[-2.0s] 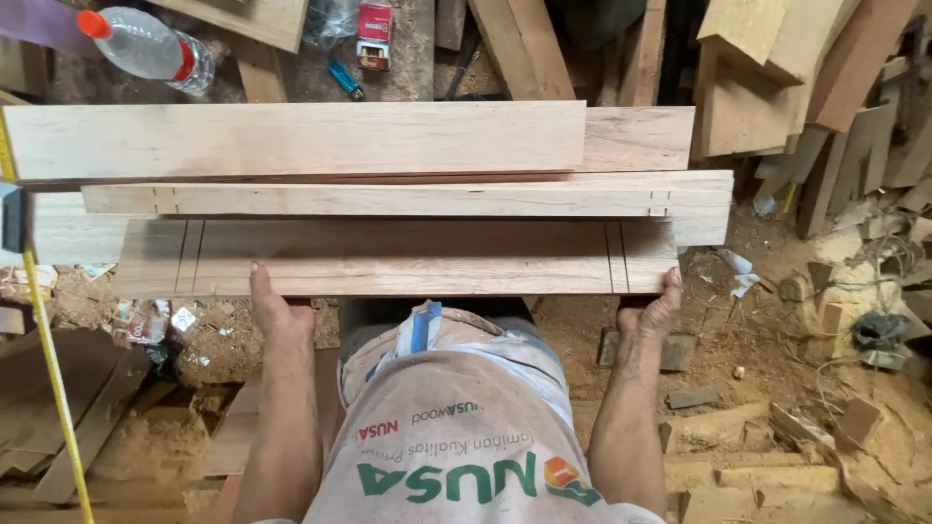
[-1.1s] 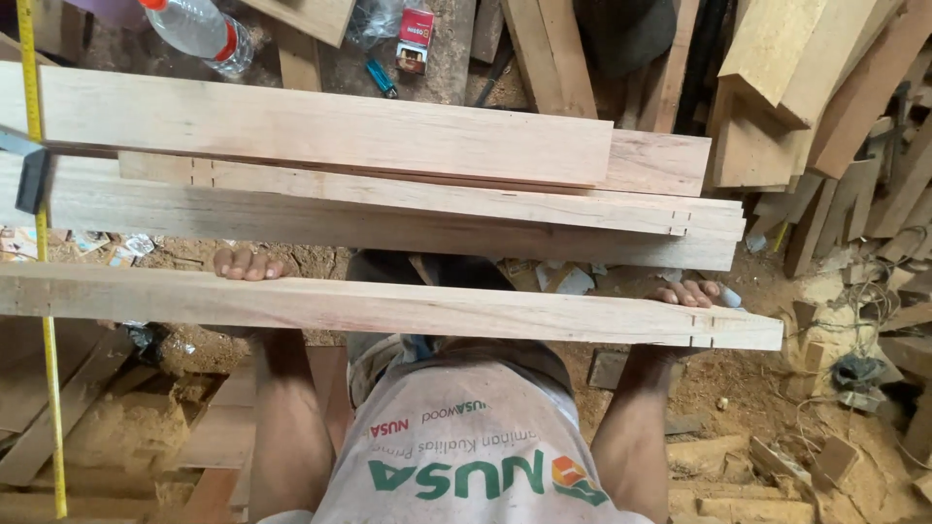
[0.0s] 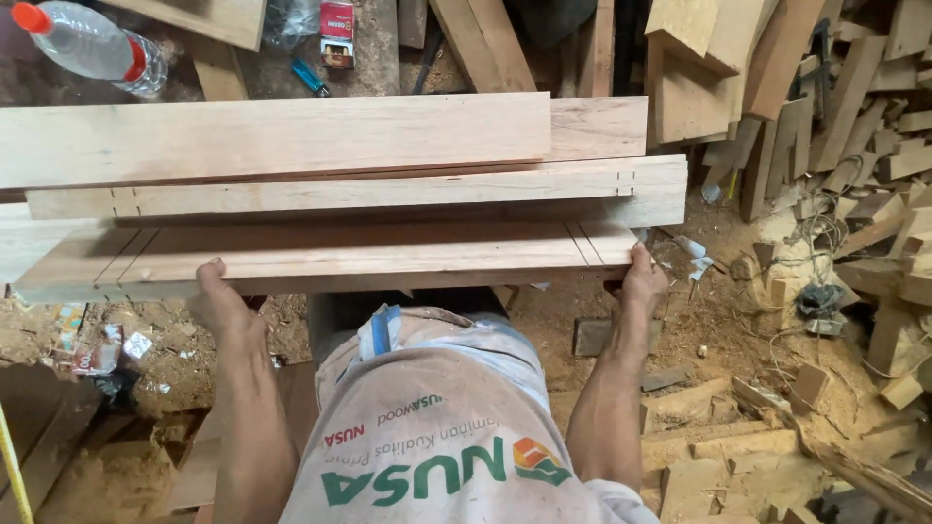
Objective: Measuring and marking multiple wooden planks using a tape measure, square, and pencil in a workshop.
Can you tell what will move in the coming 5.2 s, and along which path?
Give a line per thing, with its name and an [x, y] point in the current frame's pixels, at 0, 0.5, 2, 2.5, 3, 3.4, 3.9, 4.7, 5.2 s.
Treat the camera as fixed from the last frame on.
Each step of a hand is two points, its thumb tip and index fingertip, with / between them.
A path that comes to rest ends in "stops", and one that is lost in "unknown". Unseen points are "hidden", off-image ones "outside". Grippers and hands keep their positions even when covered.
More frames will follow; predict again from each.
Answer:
pale marked plank with reddish-streaked edge: [342, 256] [344, 237] [366, 243] [341, 246] [341, 245] [353, 246] [350, 252] [366, 276] [389, 286]
left hand: [225, 264]/[211, 275] [224, 216]/[150, 262] [358, 256]/[327, 241] [348, 259]/[336, 232] [361, 263]/[340, 230] [402, 229]/[373, 201] [352, 267]/[363, 240] [351, 302]/[365, 289] [353, 311]/[366, 288]
right hand: [635, 246]/[638, 258] [648, 203]/[650, 226] [642, 220]/[646, 206] [646, 213]/[676, 229] [601, 230]/[665, 245] [645, 222]/[658, 231] [646, 243]/[646, 241] [629, 275]/[626, 265] [615, 275]/[615, 254]

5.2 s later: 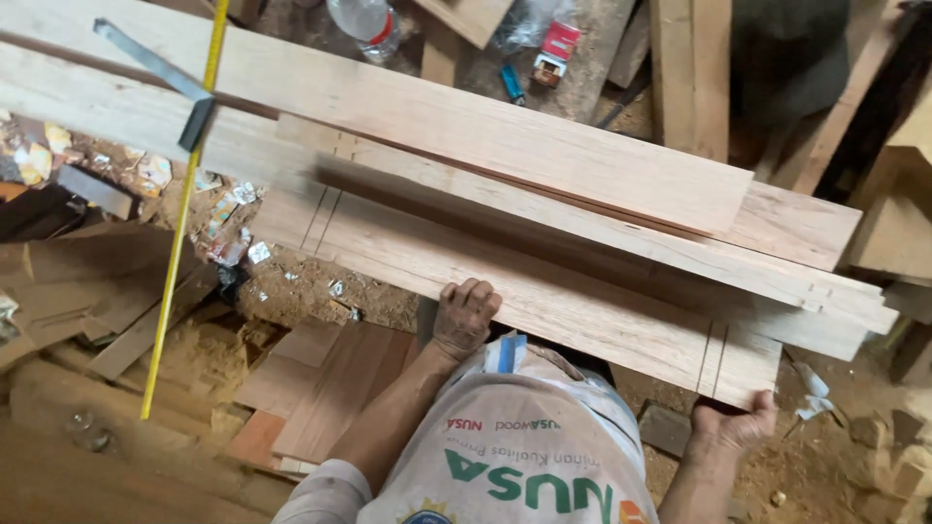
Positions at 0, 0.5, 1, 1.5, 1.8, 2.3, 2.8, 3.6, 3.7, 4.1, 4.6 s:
pale marked plank with reddish-streaked edge: [507, 298] [499, 269] [511, 248] [541, 259] [524, 251] stops
pale marked plank with plain edge: [561, 218] [561, 218] [561, 218] [561, 218] [557, 221] [552, 186] [548, 164] [524, 378] [512, 373] [474, 368] [459, 329]
left hand: [473, 310]/[496, 295] [492, 280]/[508, 263] [513, 259]/[525, 238] [561, 248]/[552, 217] [556, 241]/[545, 195] [568, 218]/[536, 173] [598, 190]/[540, 122] [525, 343]/[480, 345] [509, 344]/[465, 348] [401, 319]/[383, 338] [279, 315]/[265, 287]
right hand: [757, 388]/[761, 366] [815, 357]/[798, 374] [818, 334]/[807, 358] [831, 336]/[855, 371] [837, 303]/[886, 320] [852, 271]/[896, 292] outside [652, 406]/[624, 359] [652, 420]/[615, 376] [625, 416]/[577, 374] [594, 351]/[575, 341]

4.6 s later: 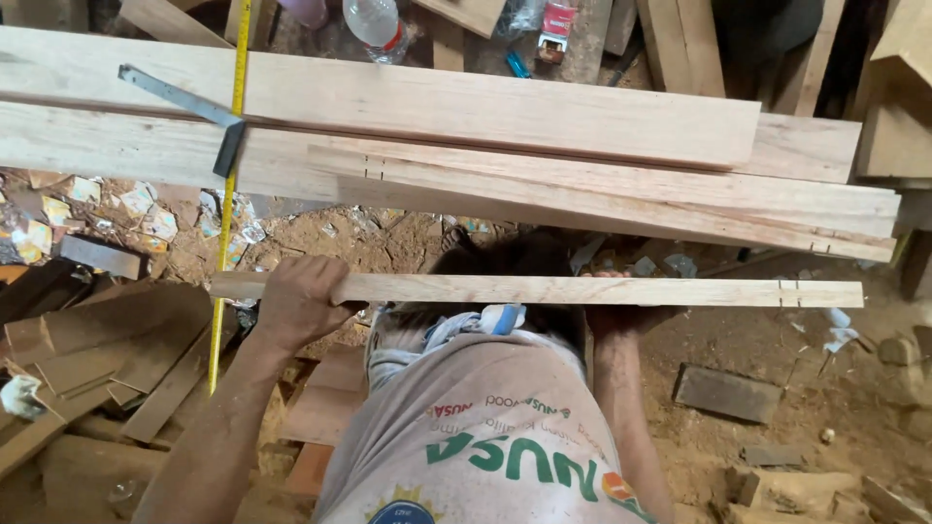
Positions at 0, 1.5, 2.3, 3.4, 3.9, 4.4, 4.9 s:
pale marked plank with reddish-streaked edge: [590, 199] [590, 199] [590, 199] [503, 177] [517, 175] [538, 170] [574, 169]
pale marked plank with plain edge: [532, 290] [526, 242] [571, 217] [509, 200] [566, 177] [535, 200] [588, 193]
left hand: [356, 307]/[341, 280] [379, 231]/[367, 211] [405, 220]/[426, 163] [252, 152]/[253, 163] unknown
right hand: [662, 287]/[642, 281] [666, 300]/[640, 287] [823, 272]/[774, 276] [811, 195]/[826, 201] [799, 193]/[815, 201] [799, 201]/[848, 193] [734, 223]/[764, 204]

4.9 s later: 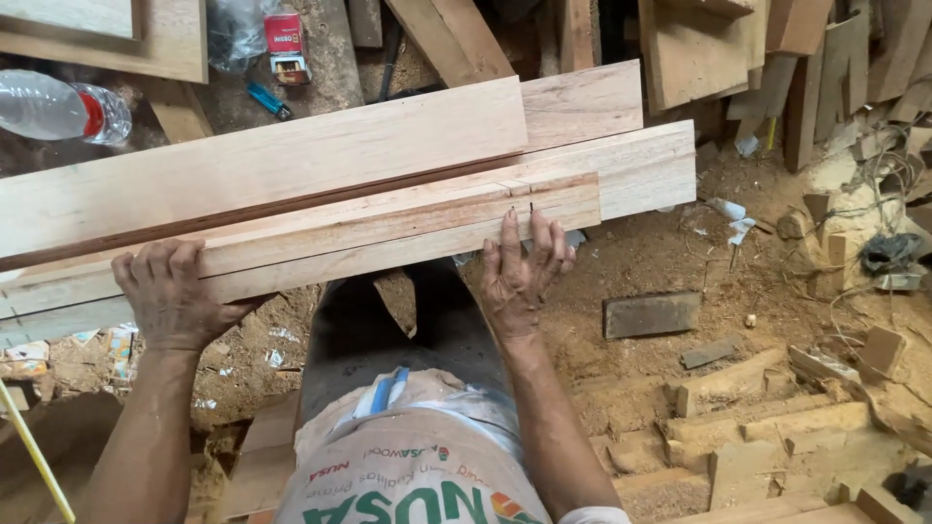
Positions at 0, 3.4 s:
pale marked plank with reddish-streaked edge: [291, 240] [316, 239]
pale marked plank with plain edge: [299, 274] [322, 269]
left hand: [270, 300]/[194, 247] outside/[4, 295]
right hand: [489, 239]/[510, 211] [579, 170]/[583, 179]

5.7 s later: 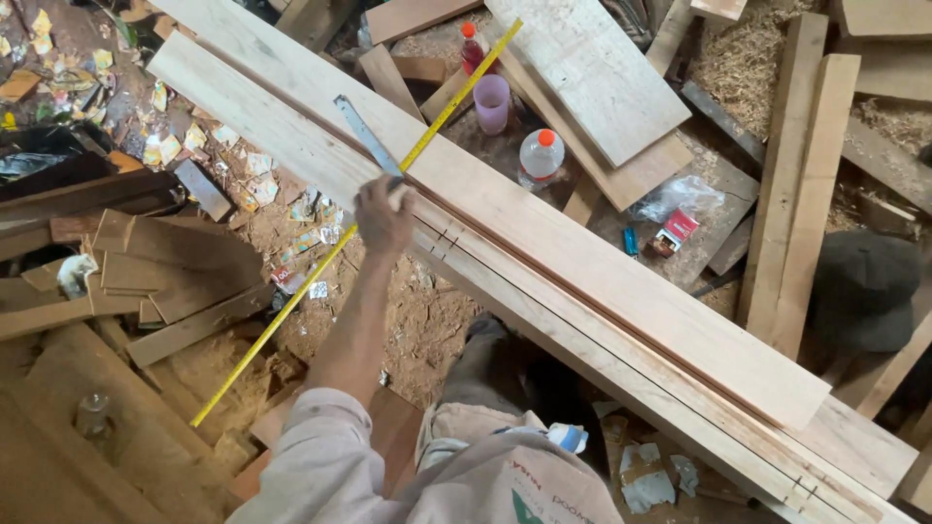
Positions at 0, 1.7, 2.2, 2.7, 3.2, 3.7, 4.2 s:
pale marked plank with reddish-streaked edge: [604, 346] [604, 346] [604, 346] [604, 346] [604, 346] [604, 346] [613, 323]
yellow measuring tape strip: [373, 204] [394, 201] [664, 418] [716, 444] [746, 446] [755, 402] [836, 392]
red-tipped pencil: hidden [542, 322] [684, 416] [842, 522] [847, 500] [888, 504] outside
left hand: [417, 194]/[395, 178] [440, 271]/[434, 248] [651, 428]/[649, 411] [687, 425]/[676, 410] [704, 414]/[686, 400] [708, 443]/[702, 417] [695, 386]/[683, 341]

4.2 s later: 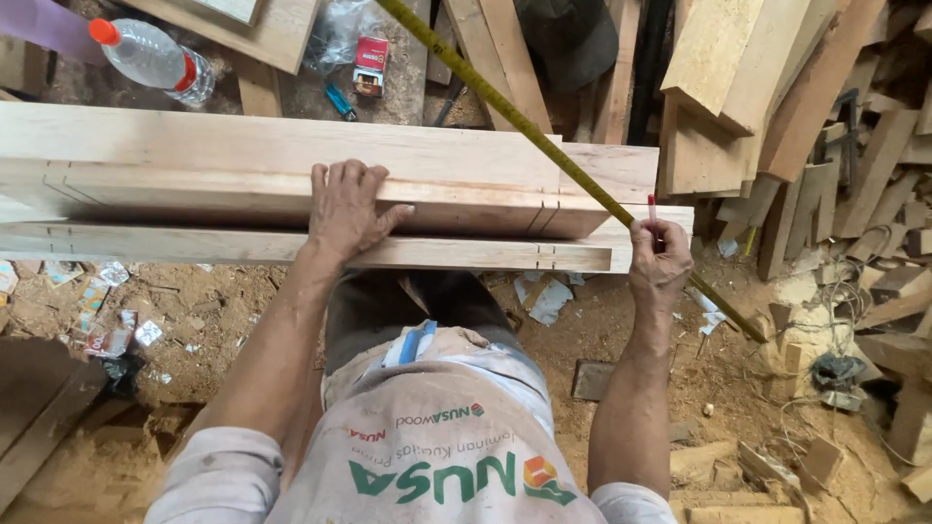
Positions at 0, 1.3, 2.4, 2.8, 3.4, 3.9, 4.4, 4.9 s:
pale marked plank with reddish-streaked edge: [299, 201] [328, 174] stops
yellow measuring tape strip: [539, 138] [541, 252] [368, 185] [267, 146] [432, 241] [426, 238] [408, 238] [409, 238]
red-tipped pencil: [652, 211] [621, 237] [631, 207] [711, 233] [573, 235] [571, 227] [578, 227] [579, 226]
left hand: [411, 214]/[382, 177] [371, 237]/[349, 203] unknown
right hand: [638, 220]/[642, 225] [613, 254]/[626, 251] [595, 220]/[588, 213] [680, 231]/[680, 225] [571, 254]/[575, 247] stops

